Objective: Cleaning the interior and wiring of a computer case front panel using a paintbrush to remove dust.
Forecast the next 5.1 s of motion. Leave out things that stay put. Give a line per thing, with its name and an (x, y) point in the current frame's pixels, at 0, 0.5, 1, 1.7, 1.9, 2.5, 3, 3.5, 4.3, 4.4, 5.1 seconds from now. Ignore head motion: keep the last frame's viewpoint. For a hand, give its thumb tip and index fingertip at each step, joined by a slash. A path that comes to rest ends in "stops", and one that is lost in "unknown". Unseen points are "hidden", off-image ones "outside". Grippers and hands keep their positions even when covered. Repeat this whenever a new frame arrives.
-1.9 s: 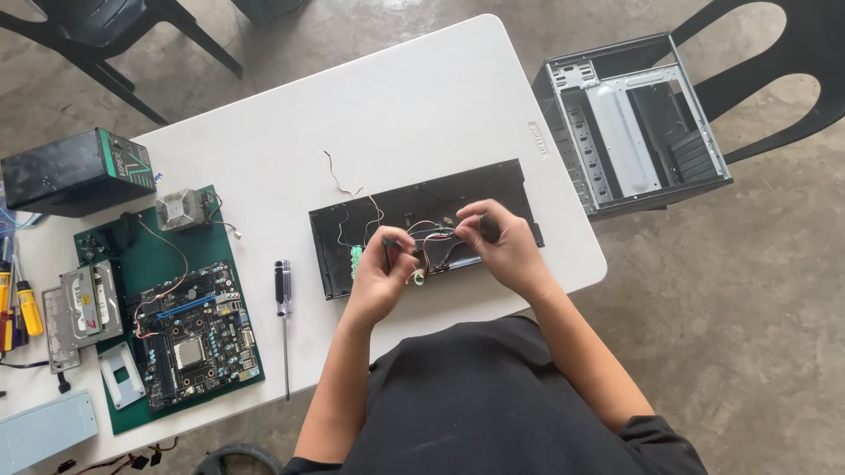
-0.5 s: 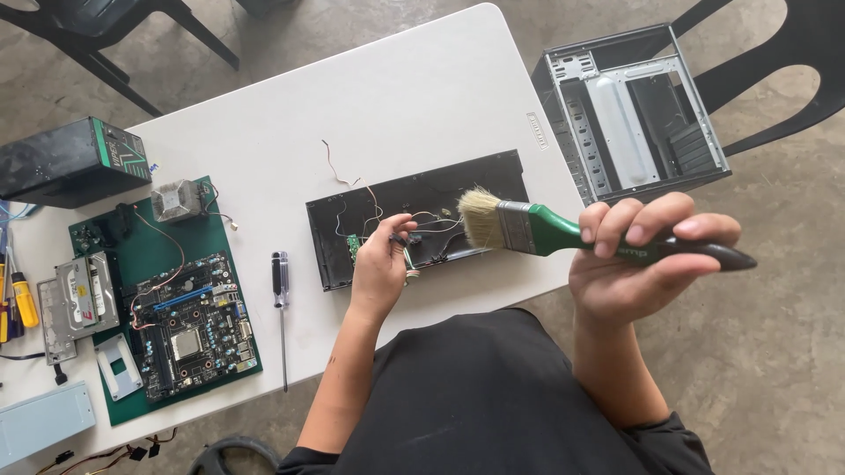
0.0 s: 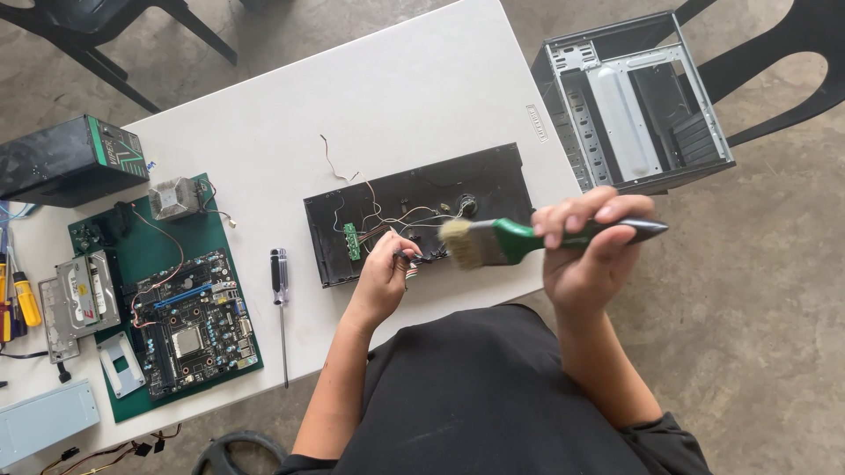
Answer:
green-handled paintbrush: (535, 239) (498, 204) (508, 247) (464, 251) (479, 255) (484, 238) (488, 249) (484, 249) (473, 261) (494, 257) (516, 231)
multicolored cable with small green circuit board: (404, 264) (400, 266) (396, 276) (395, 284) (394, 282) (400, 275) (401, 272) (401, 270) (393, 272) (395, 272) (387, 277)
left hand: (411, 250)/(421, 257) (394, 247)/(407, 261) (379, 246)/(395, 267) (388, 262)/(395, 268) (381, 252)/(393, 271) (393, 242)/(405, 264) (395, 244)/(408, 265) (392, 246)/(402, 267) (383, 248)/(395, 271) (384, 247)/(398, 272) (371, 246)/(385, 268)
right hand: (633, 235)/(610, 217) (535, 214)/(535, 203) (618, 288)/(598, 257) (553, 265)/(520, 238) (515, 268)/(503, 244) (542, 265)/(518, 238) (536, 242)/(516, 233) (520, 249)/(510, 236) (518, 275)/(505, 253) (502, 245)/(506, 245) (503, 228)/(514, 227)

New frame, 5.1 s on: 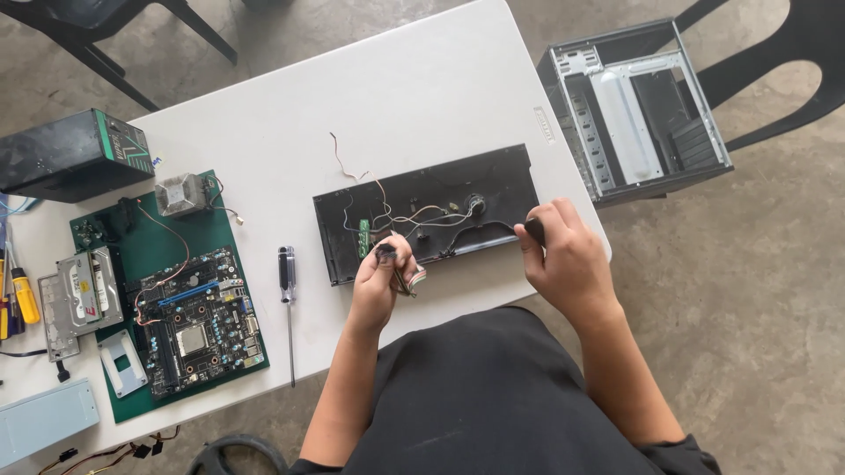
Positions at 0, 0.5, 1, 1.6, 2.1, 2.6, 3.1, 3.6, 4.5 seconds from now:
green-handled paintbrush: (533, 231) (458, 274) (505, 266) (667, 193) (676, 142) (665, 137) (671, 196) (652, 223) (538, 220)
multicolored cable with small green circuit board: (403, 276) (394, 319) (395, 282) (619, 136) (657, 110) (631, 119) (639, 120) stops
left hand: (388, 245)/(402, 266) (288, 284)/(303, 298) (290, 265)/(276, 247) (333, 259)/(314, 239) (389, 243)/(380, 229) (386, 300)/(371, 293) (383, 268)/(377, 253) (429, 226)/(425, 213) (394, 238)/(392, 231)
right hand: (521, 228)/(532, 226) (436, 290)/(428, 261) (475, 270)/(475, 266) (631, 175)/(642, 174) (667, 131)/(676, 130) (655, 139)/(665, 139) (659, 147)/(694, 135) (637, 195)/(641, 186) (541, 220)/(549, 211)

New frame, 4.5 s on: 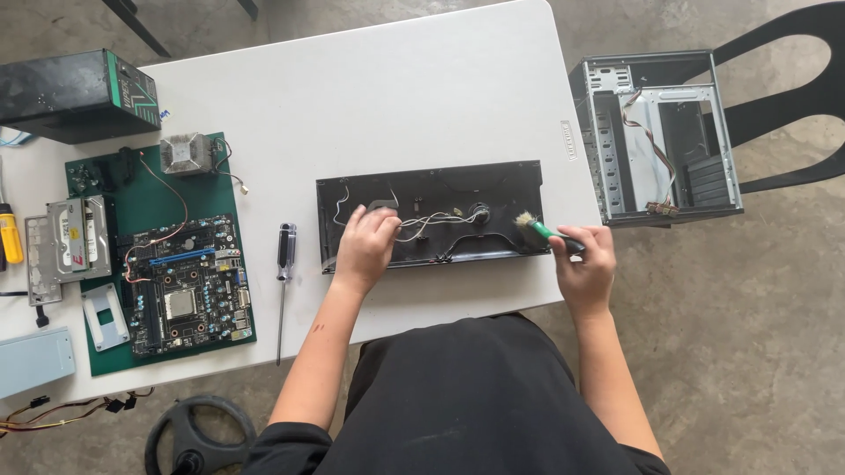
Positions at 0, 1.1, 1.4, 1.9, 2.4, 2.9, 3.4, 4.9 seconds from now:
green-handled paintbrush: (548, 234) (539, 241) (544, 242) (553, 222) (538, 211) (482, 265) (528, 222) (479, 211)
black computer case front panel with wires: (433, 216) (431, 216) (428, 219) (428, 232) (429, 235) (430, 235) (433, 235) (442, 217)
left hand: (399, 228)/(398, 221) (391, 254)/(395, 210) (429, 261)/(401, 214) (393, 272)/(396, 255) (339, 225)/(349, 217) (336, 235)/(346, 227) (338, 232)/(344, 218) (351, 223)/(354, 215)
right hand: (552, 234)/(560, 227) (527, 242)/(536, 241) (535, 240)/(543, 243) (553, 232)/(555, 228) (535, 227)/(537, 216) (482, 285)/(482, 279) (522, 240)/(527, 230) (465, 216)/(471, 215)

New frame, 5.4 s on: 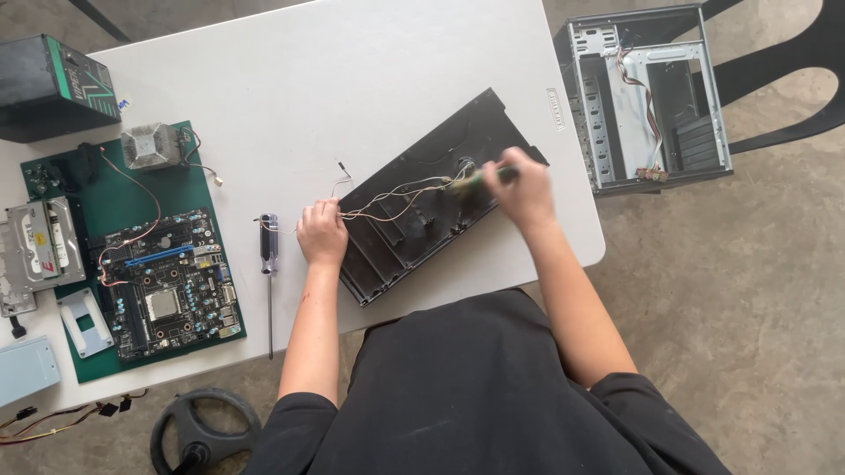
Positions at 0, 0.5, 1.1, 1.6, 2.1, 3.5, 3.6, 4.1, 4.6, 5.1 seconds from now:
green-handled paintbrush: (485, 178) (487, 183) (444, 212) (489, 187) (411, 258) (351, 219) (369, 254) (360, 226) (373, 253) (374, 241)
black computer case front panel with wires: (428, 198) (429, 197) (429, 197) (429, 199) (430, 196) (430, 195) (429, 194) (432, 195) (416, 164) (422, 163)
left hand: (335, 210)/(338, 202) (337, 210)/(338, 201) (337, 210)/(338, 201) (337, 211)/(339, 202) (337, 209)/(339, 200) (337, 209)/(340, 195) (337, 209)/(339, 193) (338, 211)/(341, 196) (301, 196)/(315, 186) (306, 199)/(321, 188)
right hand: (487, 166)/(497, 172) (473, 179)/(484, 191) (450, 200)/(460, 202) (480, 181)/(491, 188) (400, 254)/(414, 256) (358, 234)/(352, 226) (361, 256)/(362, 251) (352, 234)/(349, 227) (374, 264)/(365, 256) (371, 250)/(375, 239)

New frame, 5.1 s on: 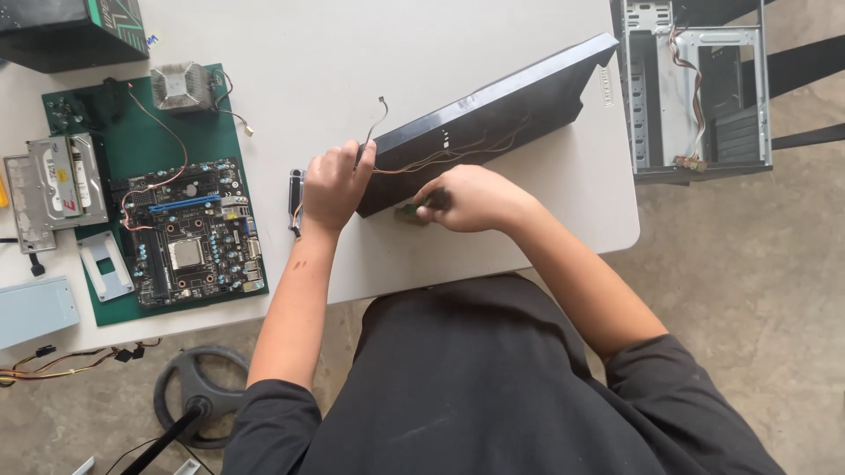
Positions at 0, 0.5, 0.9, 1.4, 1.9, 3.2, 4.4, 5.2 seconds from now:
green-handled paintbrush: (422, 206) (488, 176) (489, 179) (406, 225) (404, 242) (410, 215) (475, 189) (447, 201)
black computer case front panel with wires: (478, 128) (425, 74) (428, 78) (485, 191) (487, 192) (486, 194) (482, 198) (485, 201)
left hand: (353, 157)/(370, 146) (292, 118)/(302, 105) (292, 124)/(303, 111) (389, 179)/(389, 170) (394, 178)/(394, 168) (392, 181)/(392, 172) (386, 219)/(358, 188) (374, 220)/(364, 186)
right hand: (420, 215)/(422, 204) (487, 196)/(488, 192) (495, 179)/(481, 170) (415, 241)/(405, 230) (399, 237)/(407, 237) (397, 209)/(409, 210) (476, 210)/(468, 195) (442, 190)/(452, 196)

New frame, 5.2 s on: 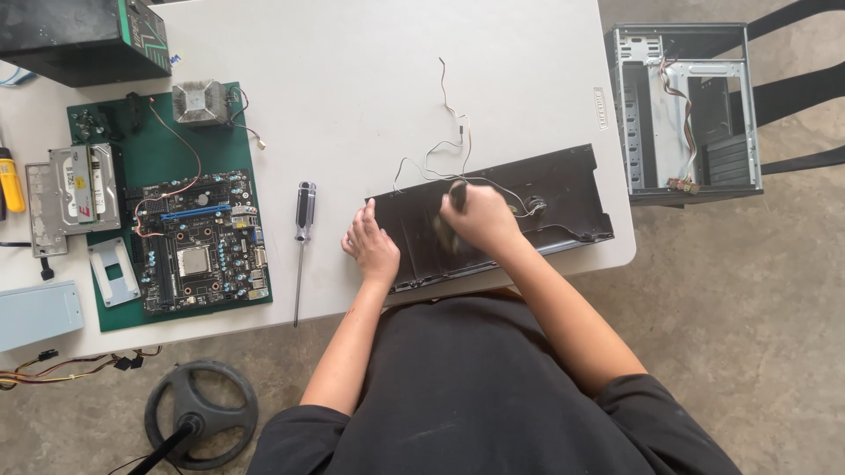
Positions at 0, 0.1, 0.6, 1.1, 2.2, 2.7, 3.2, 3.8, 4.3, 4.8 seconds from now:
green-handled paintbrush: (452, 215) (450, 195) (514, 201) (642, 197) (520, 202) (535, 198) (529, 195) (508, 186) (486, 198) (456, 205)
left hand: (380, 234)/(371, 200) (380, 234)/(371, 200) (386, 230)/(373, 199) (454, 168)/(461, 168) (444, 280)/(457, 268) (447, 275)/(457, 268) (448, 272)/(459, 267) (456, 276)/(463, 265) (448, 270)/(457, 265) (448, 269)/(457, 265)
right hand: (447, 204)/(456, 210) (450, 197)/(451, 197) (527, 191)/(519, 196) (656, 204)/(663, 197) (522, 208)/(520, 192) (538, 201)/(539, 189) (533, 209)/(527, 195) (509, 196)/(506, 181) (485, 223)/(475, 210) (458, 223)/(453, 206)

